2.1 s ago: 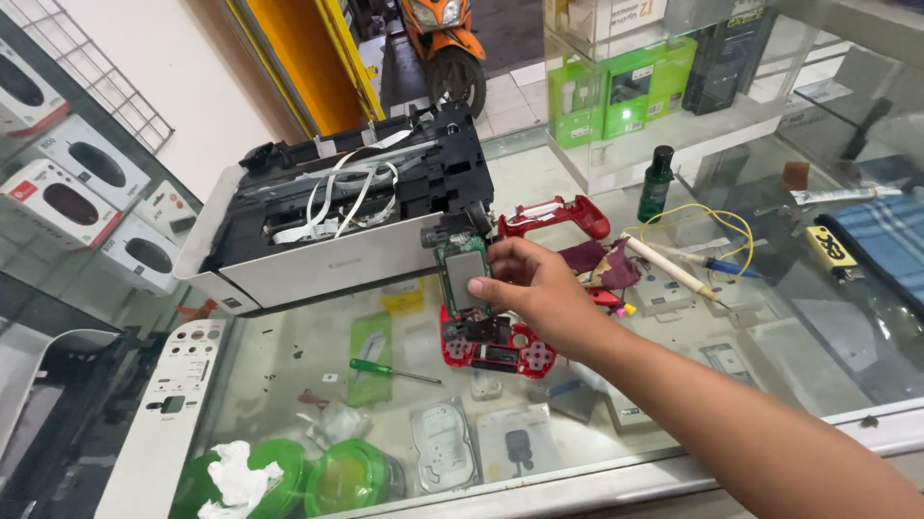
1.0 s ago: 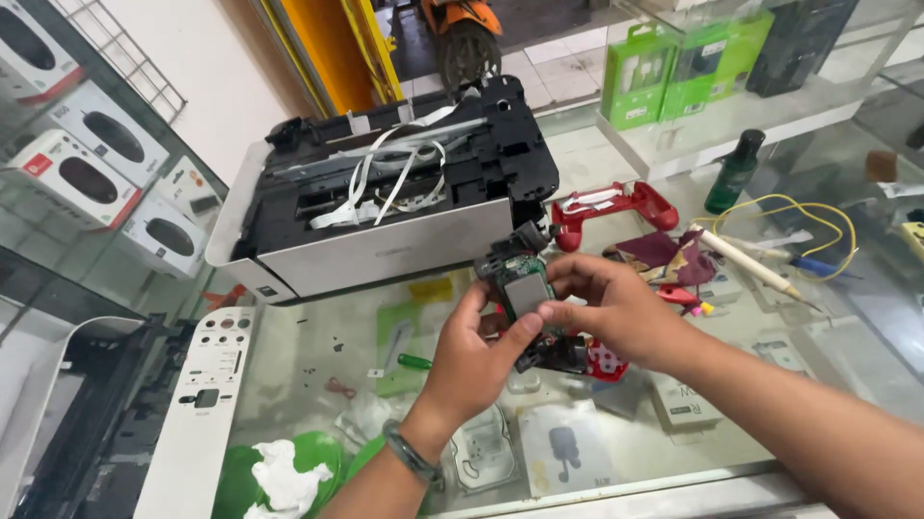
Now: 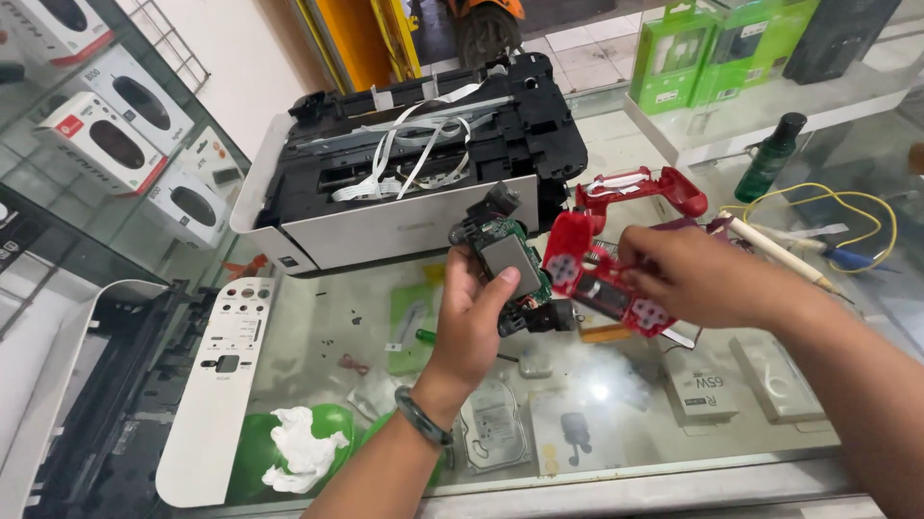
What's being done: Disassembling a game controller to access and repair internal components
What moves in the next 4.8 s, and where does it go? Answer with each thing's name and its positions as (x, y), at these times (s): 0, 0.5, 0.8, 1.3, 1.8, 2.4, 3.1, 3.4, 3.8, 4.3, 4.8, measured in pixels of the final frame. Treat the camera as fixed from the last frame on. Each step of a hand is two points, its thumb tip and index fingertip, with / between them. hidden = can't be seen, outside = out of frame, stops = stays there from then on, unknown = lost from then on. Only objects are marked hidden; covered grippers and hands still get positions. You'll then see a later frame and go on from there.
controller circuit board assembly: (510, 264) (552, 291) (570, 308) (560, 294) (551, 297) (545, 289) (545, 284) (489, 253) (471, 249) (485, 252) (493, 257)
red controller front shell: (608, 285) (682, 148) (688, 143) (701, 151) (663, 171) (648, 182) (655, 183) (627, 224) (572, 280) (568, 277) (561, 276)
left hand: (507, 271)/(498, 233) (551, 295)/(545, 257) (562, 308)/(567, 277) (552, 295)/(549, 259) (540, 292)/(546, 275) (531, 287)/(537, 266) (536, 286)/(533, 251) (476, 261)/(474, 232) (459, 255)/(450, 232) (474, 257)/(464, 237) (483, 262)/(471, 240)
right hand: (630, 277)/(639, 276) (693, 165)/(689, 174) (696, 171)/(698, 159) (694, 167)/(710, 157) (661, 192)/(674, 182) (675, 176)/(649, 171) (669, 189)/(657, 167) (621, 230)/(620, 213) (563, 275)/(548, 268) (584, 323)/(583, 304) (598, 297)/(599, 288)

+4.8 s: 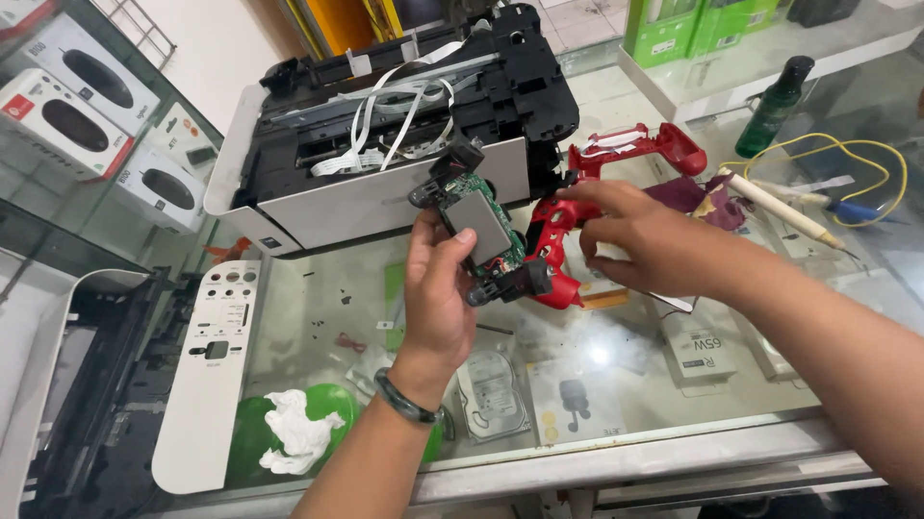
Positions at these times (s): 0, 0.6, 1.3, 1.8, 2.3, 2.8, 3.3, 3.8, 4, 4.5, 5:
controller circuit board assembly: (479, 228) (540, 249) (477, 228) (472, 226) (486, 263) (482, 271) (497, 273) (503, 235) (520, 242) (542, 263) (559, 265)
red controller front shell: (557, 245) (557, 245) (557, 245) (557, 245) (552, 246) (575, 242) (588, 221) (614, 175) (621, 167) (627, 162) (632, 162)
left hand: (468, 233)/(456, 211) (533, 257)/(518, 215) (466, 232)/(457, 217) (462, 233)/(453, 219) (492, 263)/(483, 244) (480, 269)/(471, 266) (490, 275)/(488, 271) (504, 255)/(487, 224) (503, 256)/(513, 228) (539, 261)/(546, 262) (564, 278)/(557, 288)
right hand: (591, 265)/(592, 255) (583, 244)/(587, 234) (594, 249)/(583, 241) (601, 249)/(589, 251) (570, 250)/(578, 257) (571, 241)/(578, 256) (598, 222)/(595, 237) (630, 176)/(624, 184) (631, 169)/(635, 187) (634, 163)/(645, 187) (640, 166)/(633, 179)

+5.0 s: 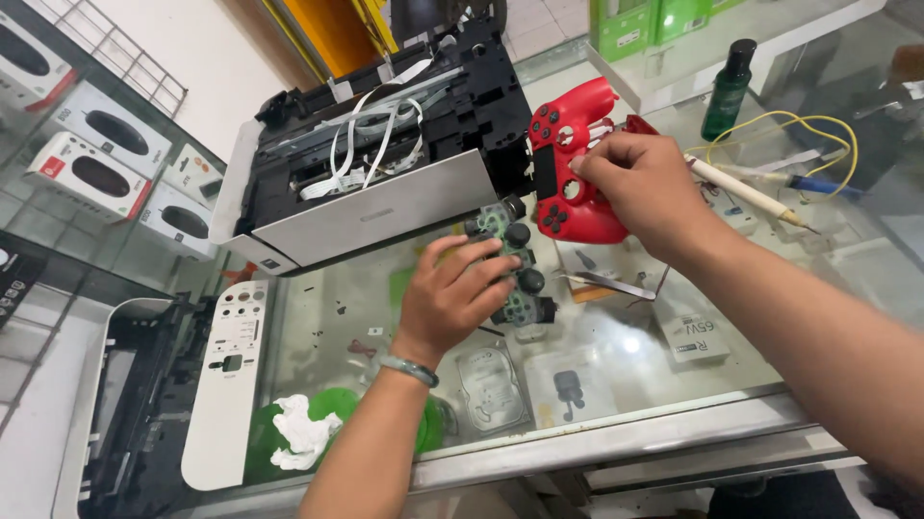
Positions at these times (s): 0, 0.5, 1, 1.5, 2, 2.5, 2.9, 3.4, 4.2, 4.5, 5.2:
controller circuit board assembly: (508, 264) (455, 254) (448, 249) (440, 244) (437, 250) (435, 257) (432, 262) (475, 285) (483, 331) (484, 343) (486, 345)
red controller front shell: (569, 163) (526, 223) (518, 219) (499, 255) (502, 262) (484, 262) (448, 223) (486, 239) (508, 212) (514, 226) (545, 274)
left hand: (513, 275)/(509, 285) (461, 272)/(461, 276) (474, 265)/(465, 277) (471, 275)/(465, 298) (454, 273)/(463, 297) (463, 288)/(449, 305) (460, 262)/(437, 224) (493, 307)/(457, 283) (458, 346)/(470, 342) (462, 359)/(471, 364) (464, 363)/(478, 373)
right hand: (583, 164)/(580, 176) (544, 225)/(537, 229) (542, 220)/(538, 237) (517, 252)/(510, 263) (520, 259)/(518, 267) (535, 252)/(513, 247) (534, 248)/(518, 226) (521, 257)/(510, 252) (554, 246)/(541, 241) (540, 224)/(535, 213) (539, 337)/(528, 342)

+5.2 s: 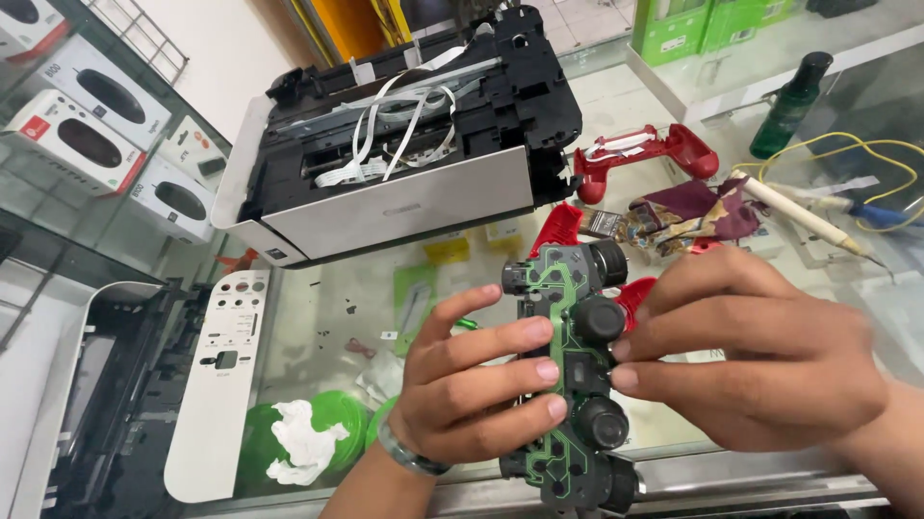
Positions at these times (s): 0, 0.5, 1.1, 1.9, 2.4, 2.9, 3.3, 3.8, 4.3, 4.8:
controller circuit board assembly: (567, 375) (524, 342) (468, 347) (471, 281) (471, 297) (456, 290) (423, 312) (429, 312) (408, 314) (408, 314)
red controller front shell: (585, 257) (585, 257) (585, 257) (585, 257) (585, 257) (547, 346) (588, 342) stops
small white rubber button pad: (388, 334) hidden hidden hidden hidden hidden hidden hidden (391, 334) (390, 313)
left hand: (538, 394)/(556, 407) (496, 308)/(495, 295) (504, 303)/(505, 295) (492, 253)/(462, 232) (478, 278)/(471, 280) (446, 272)/(441, 271) (421, 293)/(402, 283) (429, 290)/(416, 299) (383, 350)/(375, 324) (381, 314)/(390, 317)
right hand: (639, 372)/(622, 375) (601, 244)/(590, 237) (598, 274)/(594, 274) (589, 292)/(579, 289) (616, 287)/(591, 284) (581, 340)/(567, 329) (588, 284)/(593, 272) (604, 246)/(592, 242) (616, 234)/(597, 230) (622, 235)/(606, 229)

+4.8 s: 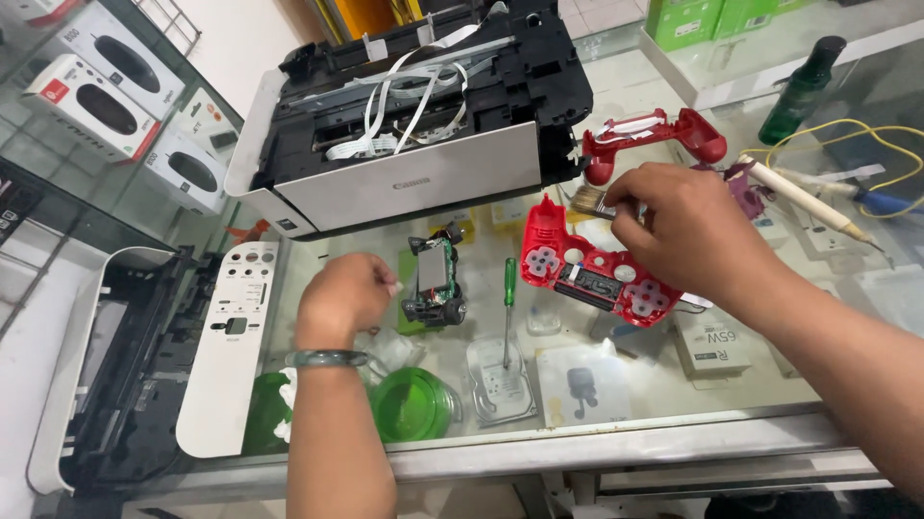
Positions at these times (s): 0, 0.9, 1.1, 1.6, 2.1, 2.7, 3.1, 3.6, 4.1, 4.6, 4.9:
red controller front shell: (593, 274) (600, 234) (598, 246) (594, 261) (548, 246) (529, 219) (523, 217) (511, 222) (510, 215) (528, 209) (495, 251)
small white rubber button pad: (396, 287) (487, 235) (486, 235) (499, 251) (512, 267) (489, 241) (478, 238) (470, 235) (463, 238) hidden hidden
left hand: (388, 285)/(396, 289) (482, 249)/(499, 217) (484, 243)/(494, 234) (518, 296)/(516, 288) (517, 277)/(517, 259) (484, 241)/(483, 242) (465, 230)/(483, 231) (459, 223)/(481, 223) (452, 225)/(470, 236) (348, 235)/(349, 252) (381, 268)/(380, 293)
right hand: (626, 211)/(611, 205) (605, 216)/(593, 228) (600, 221)/(570, 225) (581, 267)/(557, 276) (588, 225)/(590, 239) (611, 193)/(622, 211) (615, 184)/(614, 216) (619, 179)/(618, 215) (617, 196)/(627, 211) (723, 138)/(712, 142) (676, 154)/(663, 172)

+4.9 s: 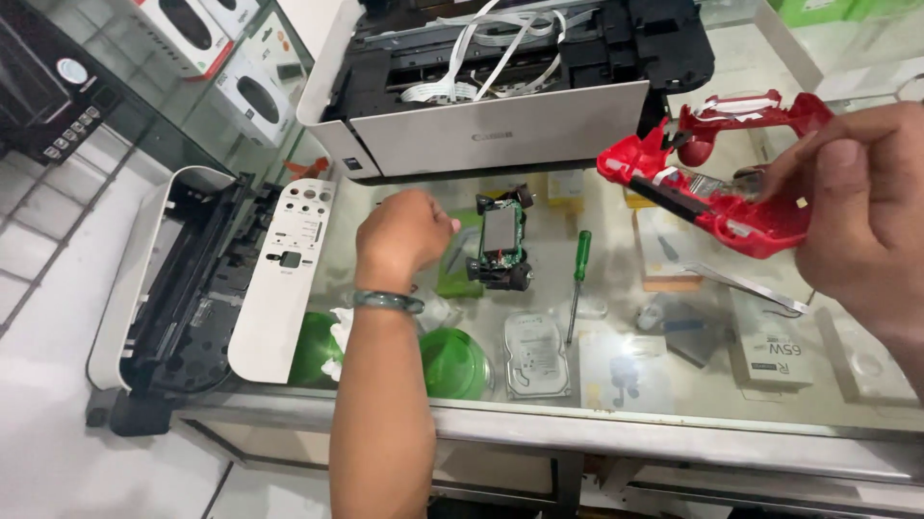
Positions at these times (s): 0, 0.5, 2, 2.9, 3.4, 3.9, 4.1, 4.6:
red controller front shell: (693, 195) (693, 178) (611, 256) (610, 254) (603, 257) (660, 197) (653, 197) (662, 209)
left hand: (446, 222)/(443, 248) (408, 233)/(414, 233) (597, 260)/(615, 254) (531, 219)/(547, 190) (552, 239)/(569, 204) (609, 220)/(621, 172) (617, 227)/(623, 178) (631, 248)/(615, 183)
right hand: (839, 130)/(806, 152) (796, 121)/(787, 159) (681, 252)/(666, 247) (662, 268)/(642, 260) (650, 256)/(639, 248) (744, 211)/(735, 201) (722, 219)/(716, 204) (716, 236)/(697, 218)

